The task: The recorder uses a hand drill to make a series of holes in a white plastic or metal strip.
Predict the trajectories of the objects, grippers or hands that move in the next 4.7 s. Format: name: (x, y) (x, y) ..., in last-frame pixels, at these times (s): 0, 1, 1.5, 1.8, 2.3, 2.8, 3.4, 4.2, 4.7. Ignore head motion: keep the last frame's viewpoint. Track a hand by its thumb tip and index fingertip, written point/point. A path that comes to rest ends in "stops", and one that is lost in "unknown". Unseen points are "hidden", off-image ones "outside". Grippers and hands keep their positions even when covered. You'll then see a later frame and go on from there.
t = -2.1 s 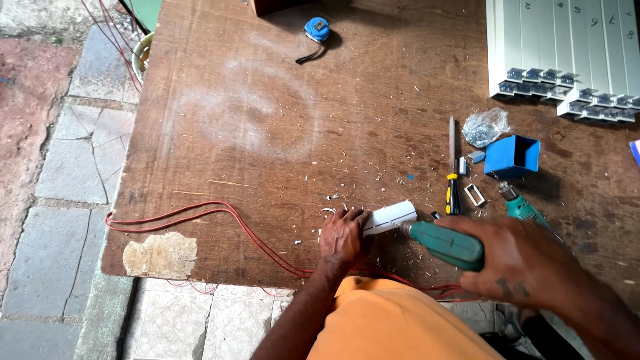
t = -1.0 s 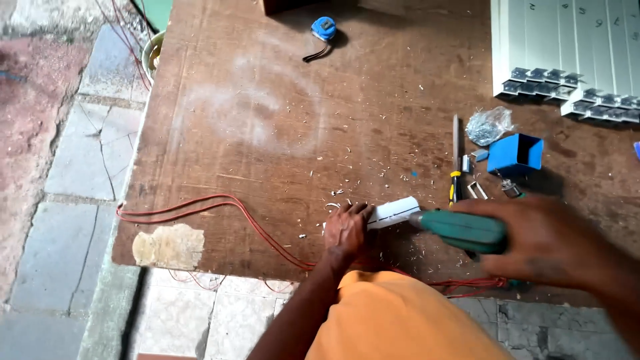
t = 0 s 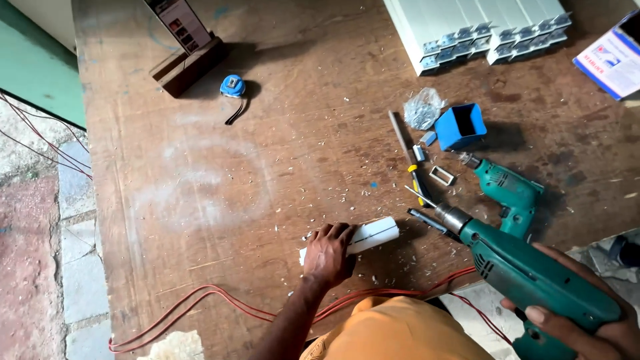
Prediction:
green electric drill with bit: (525, 275) (437, 317) (436, 313) (426, 294) (392, 283) (516, 308) (500, 323) (449, 320) (396, 308)
white strip with black line: (351, 241) (346, 256) (347, 256) (347, 255) (340, 261) (347, 255) (341, 246) (368, 241) (373, 237)
left hand: (353, 260)/(353, 227) (360, 268)/(356, 238) (360, 271)/(357, 240) (359, 268)/(358, 241) (351, 261)/(356, 239) (360, 270)/(357, 233) (323, 265)/(312, 238) (348, 267)/(335, 241) (348, 268)/(337, 243)
right hand: (536, 309)/(538, 251) (438, 353)/(450, 294) (440, 348)/(446, 287) (426, 334)/(434, 274) (415, 312)/(399, 252) (526, 357)/(520, 281) outside/(506, 296) outside/(460, 297) (410, 349)/(400, 280)

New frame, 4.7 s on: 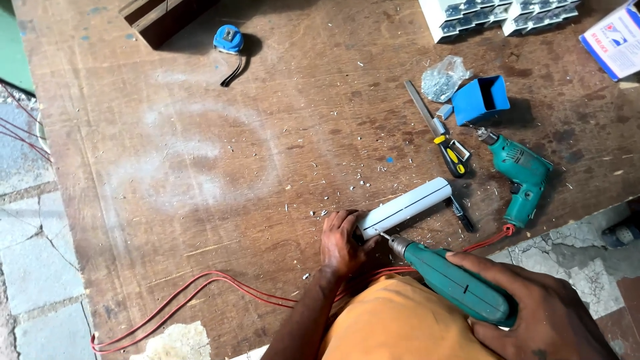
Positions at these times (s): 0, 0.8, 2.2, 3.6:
green electric drill with bit: (456, 283) (452, 279) (436, 264) (442, 270)
white strip with black line: (403, 208) (404, 209) (416, 207) (412, 208)
right hand: (478, 324)/(456, 253) (477, 319)/(448, 248) (459, 307)/(436, 233) (468, 314)/(440, 241)

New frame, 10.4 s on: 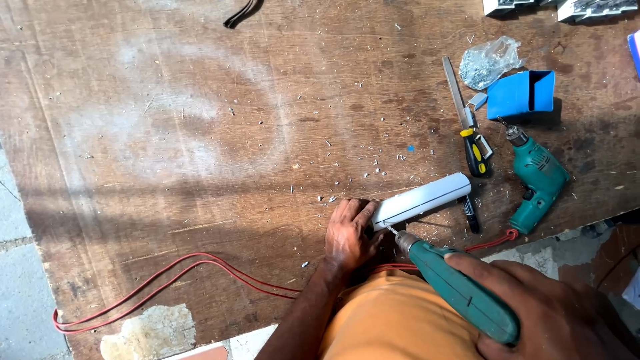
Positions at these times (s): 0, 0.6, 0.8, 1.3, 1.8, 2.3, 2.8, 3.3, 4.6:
green electric drill with bit: (461, 289) (452, 287) (433, 269) (474, 292) (498, 296) (480, 287) (476, 284) (478, 285) (446, 259)
right hand: (486, 343)/(457, 256) (478, 338)/(448, 253) (458, 319)/(436, 241) (504, 331)/(476, 258) (516, 343)/(503, 264) (502, 336)/(482, 256) (496, 329)/(479, 256) (501, 330)/(481, 254) (467, 311)/(447, 237)

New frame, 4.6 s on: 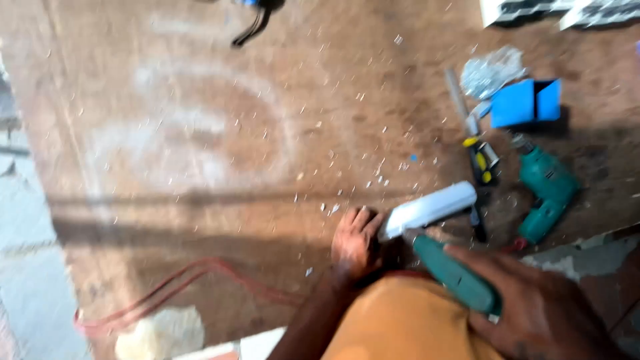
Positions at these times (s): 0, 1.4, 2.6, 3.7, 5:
green electric drill with bit: (453, 273) (482, 309) (471, 307) (490, 311) (459, 298)
white strip with black line: (427, 211) (400, 224) (403, 226) (372, 229) (378, 223)
left hand: (384, 251)/(383, 212) (379, 250)/(371, 219) (381, 250)/(375, 218) (363, 247)/(352, 212) (371, 256)/(358, 213)
right hand: (474, 327)/(455, 250) (495, 357)/(485, 279) (484, 352)/(470, 273) (504, 358)/(497, 281) (474, 343)/(459, 264)

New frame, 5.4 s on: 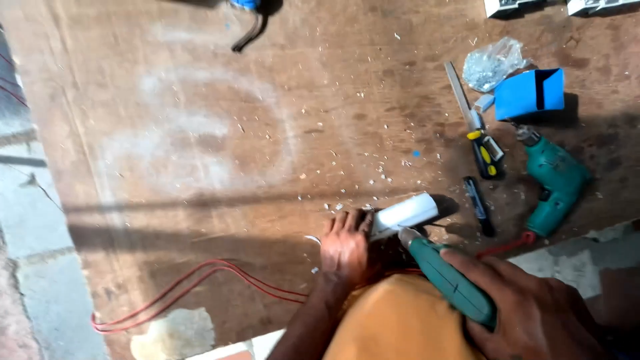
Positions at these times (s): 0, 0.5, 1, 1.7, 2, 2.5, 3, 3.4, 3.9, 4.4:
green electric drill with bit: (450, 280) (533, 312) (486, 305) (478, 301) (477, 301) (472, 300) (450, 284) (536, 314) (513, 315) (514, 314)
white strip with black line: (388, 221) (374, 234) (368, 234) (368, 232) (368, 233) (367, 235) (371, 236) (374, 238) (367, 229) (362, 200)
left hand: (373, 254)/(369, 212) (360, 248)/(364, 221) (372, 252)/(369, 216) (367, 247)/(370, 214) (369, 248)/(370, 215) (368, 250)/(369, 215) (373, 247)/(374, 217) (371, 246)/(376, 222) (374, 240)/(367, 208) (345, 232)/(331, 204)
right hand: (479, 332)/(455, 257) (531, 349)/(531, 282) (496, 353)/(490, 276) (489, 348)/(480, 272) (487, 349)/(478, 271) (482, 345)/(476, 267) (472, 330)/(458, 251) (541, 354)/(536, 281) (524, 358)/(520, 285) (523, 353)/(520, 285)

